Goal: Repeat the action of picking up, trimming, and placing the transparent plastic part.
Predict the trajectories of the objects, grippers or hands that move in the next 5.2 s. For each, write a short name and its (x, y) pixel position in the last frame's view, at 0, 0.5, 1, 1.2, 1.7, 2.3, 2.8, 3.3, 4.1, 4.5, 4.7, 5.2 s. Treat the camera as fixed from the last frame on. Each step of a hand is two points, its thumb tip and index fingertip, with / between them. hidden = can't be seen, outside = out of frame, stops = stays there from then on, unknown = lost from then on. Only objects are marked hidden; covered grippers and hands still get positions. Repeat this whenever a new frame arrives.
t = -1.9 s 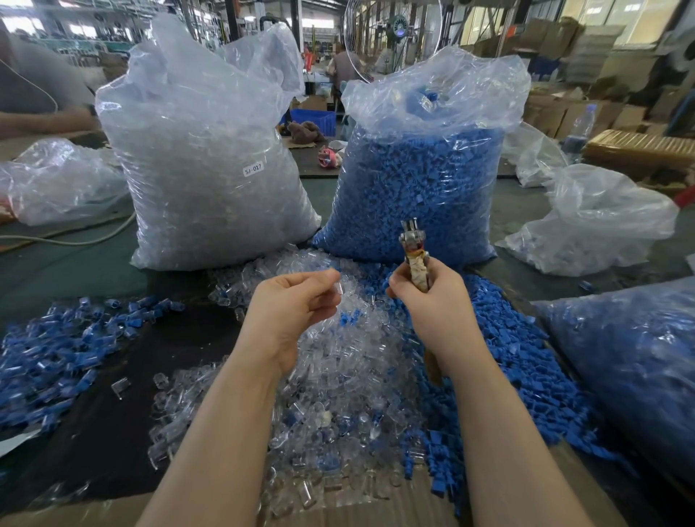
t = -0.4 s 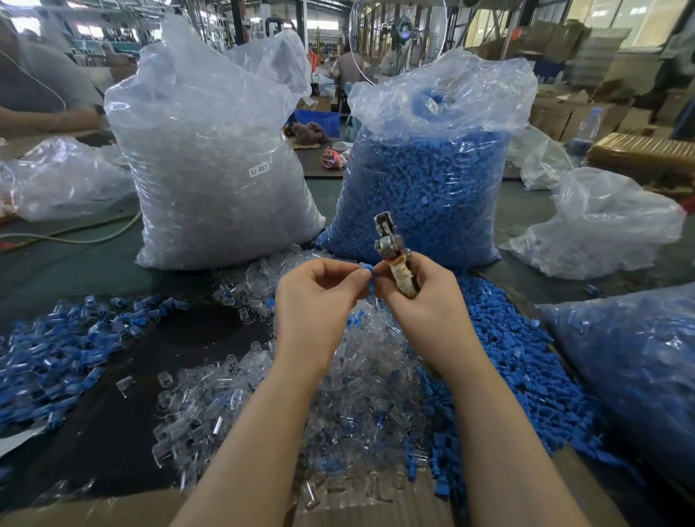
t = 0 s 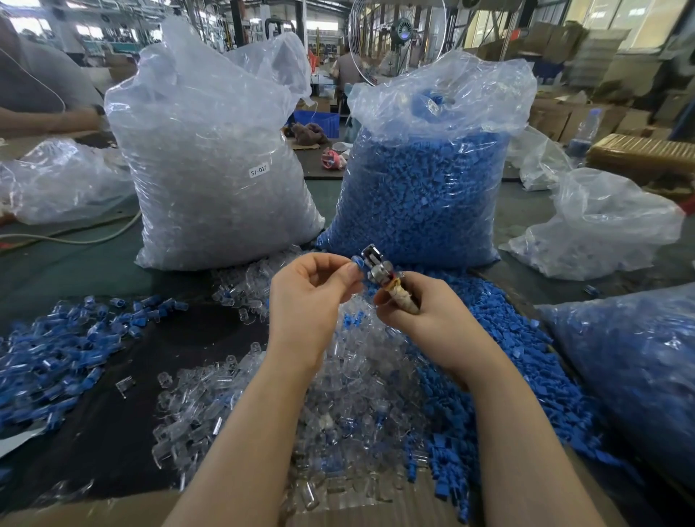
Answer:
metal pliers with taped handle: (391, 284) (389, 286) (388, 292) (387, 292) (424, 293) (431, 303) (429, 311) (428, 304) (397, 271) (407, 269) (402, 269) (407, 259)
small clear plastic part: hidden hidden hidden hidden hidden hidden hidden (306, 308) (378, 290) (370, 289) (364, 287) (356, 277)
right hand: (378, 307)/(375, 303) (378, 310)/(379, 307) (391, 318)/(378, 317) (389, 316)/(377, 316) (426, 310)/(432, 314) (436, 328)/(449, 326) (435, 337)/(443, 335) (431, 325)/(440, 325) (374, 295)/(387, 293) (375, 288)/(380, 282) (373, 290)/(376, 279) (375, 277)/(382, 271)

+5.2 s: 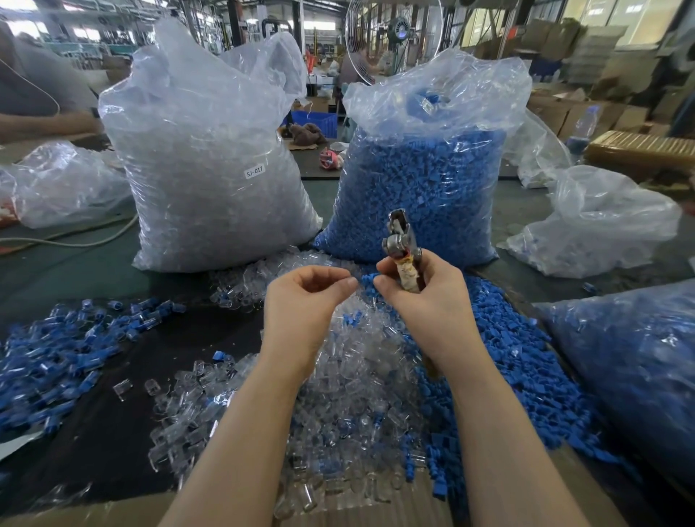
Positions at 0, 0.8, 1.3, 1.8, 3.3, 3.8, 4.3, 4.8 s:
metal pliers with taped handle: (405, 259) (396, 257) (391, 260) (382, 283) (426, 299) (427, 309) (427, 312) (430, 295)
small blue plastic insert: (370, 278) (368, 272) (361, 271) (355, 260) hidden hidden hidden hidden
left hand: (357, 282)/(350, 278) (366, 280)/(365, 272) (358, 272)/(355, 273) (346, 267)/(349, 265) unknown
right hand: (373, 278)/(380, 272) (370, 274)/(380, 268) (367, 277)/(373, 276) (368, 308)/(377, 305) (429, 317)/(438, 320) (430, 330)/(439, 332) (434, 336)/(441, 338) (437, 321)/(442, 316)

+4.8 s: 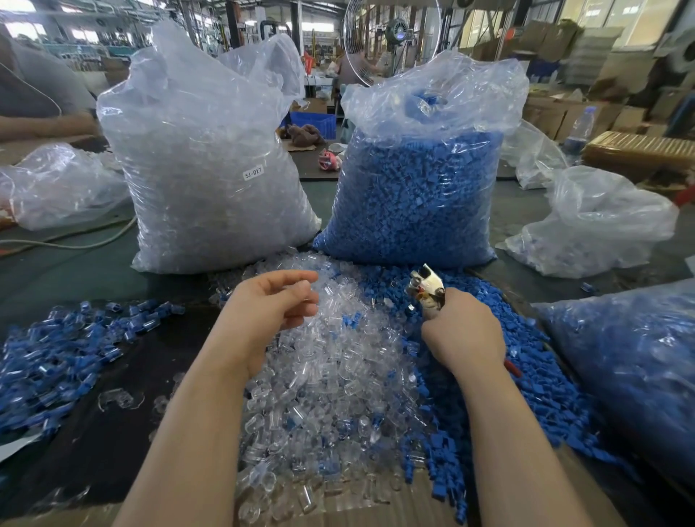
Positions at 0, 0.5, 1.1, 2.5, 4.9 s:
metal pliers with taped handle: (429, 294) (425, 310) (424, 276) (398, 263) (398, 290)
small clear plastic part: (313, 281) (339, 282) (350, 281) (364, 273) hidden
left hand: (307, 287)/(318, 278) (337, 286)/(341, 278) (347, 278)/(351, 282) (371, 277)/(369, 270) (173, 294)/(180, 290)
right hand: (436, 321)/(441, 315) (433, 334)/(439, 336) (414, 297)/(405, 296) (374, 278)/(380, 282) (391, 302)/(398, 306)

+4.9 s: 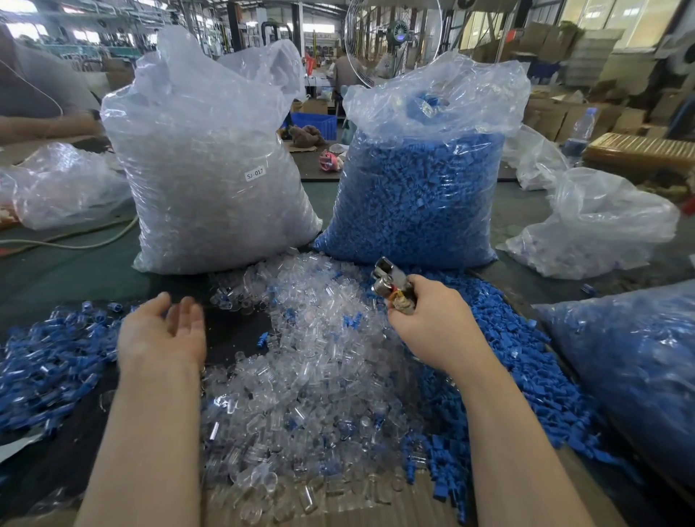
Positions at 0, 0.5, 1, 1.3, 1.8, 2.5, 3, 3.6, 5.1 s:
metal pliers with taped handle: (396, 291) (378, 291) (395, 285) (428, 303) (421, 308) (413, 290) (383, 262) (384, 257) (400, 245)
small clear plastic part: hidden hidden hidden hidden (304, 317) (339, 299) (365, 290) (364, 284) (356, 274)
small blue plastic insert: hidden hidden hidden hidden hidden hidden (379, 291) (373, 286) (371, 276)
left hand: (172, 295)/(179, 292) (377, 277)/(380, 296) (287, 291)/(281, 296) (281, 328)/(278, 321) (308, 325)/(308, 309) (344, 304)/(338, 295) (364, 291)/(364, 285) (362, 287)/(361, 279) (355, 279)/(354, 266)
right hand: (390, 303)/(397, 308) (374, 314)/(385, 304) (404, 302)/(410, 301) (437, 333)/(457, 323) (434, 336)/(445, 336) (420, 318)/(428, 320) (370, 299)/(380, 300) (368, 289)/(372, 293) (373, 273)/(378, 277)

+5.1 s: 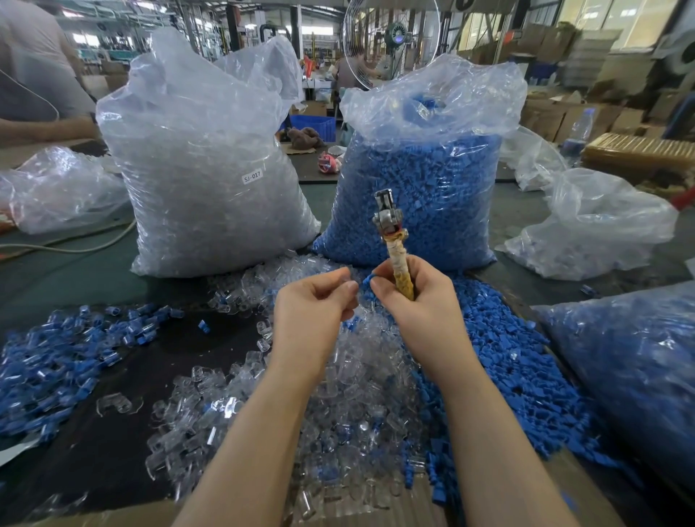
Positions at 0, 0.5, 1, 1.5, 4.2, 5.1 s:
metal pliers with taped handle: (396, 248) (396, 247) (400, 242) (398, 244) (413, 297) (412, 314)
left hand: (352, 282)/(351, 269) (358, 272)/(343, 290) (351, 274)/(352, 279) (365, 278)/(366, 281) (128, 327)/(135, 314) (280, 337)/(281, 334)
right hand: (370, 276)/(375, 280) (370, 276)/(374, 280) (371, 272)/(375, 273) (372, 273)/(376, 274) (423, 330)/(430, 329) (430, 344)/(434, 342)

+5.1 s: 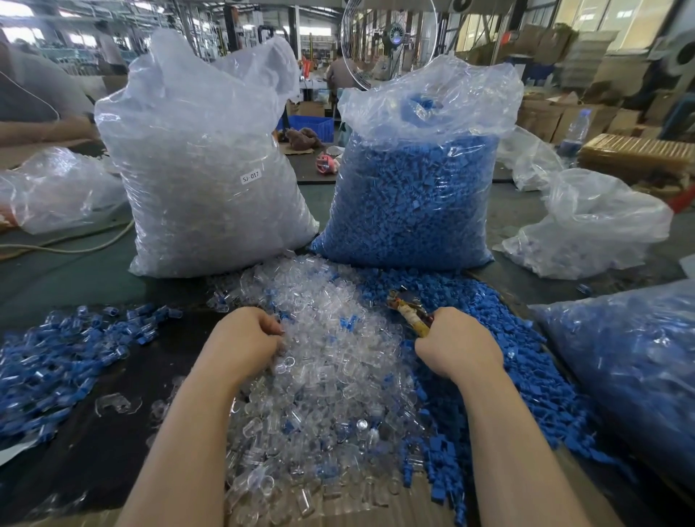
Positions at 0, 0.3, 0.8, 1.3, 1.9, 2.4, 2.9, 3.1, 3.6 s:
metal pliers with taped handle: (412, 313) (413, 310) (416, 284) (406, 266) (406, 251) (398, 248) (388, 249) (381, 252) (378, 282)
small clear plastic part: hidden (295, 300) (339, 297) (361, 301) (355, 282) (360, 277) (361, 272) (357, 273) (341, 267)
small blue plastic insert: hidden hidden hidden hidden (376, 280) (368, 276) (369, 273) (362, 273) (344, 262)
left hand: (280, 336)/(282, 334) (295, 299)/(295, 303) (346, 305)/(331, 297) (358, 306)/(357, 299) (354, 287)/(354, 282) (362, 281)/(359, 281) (366, 280)/(363, 278) (358, 276)/(357, 276) (339, 269)/(339, 268)
right hand: (430, 343)/(433, 341) (429, 342)/(434, 338) (414, 317)/(425, 315) (401, 298)/(404, 295) (383, 277)/(385, 280) (373, 277)/(381, 283) (369, 278)/(375, 283) (368, 284)/(364, 283) (373, 325)/(373, 313)

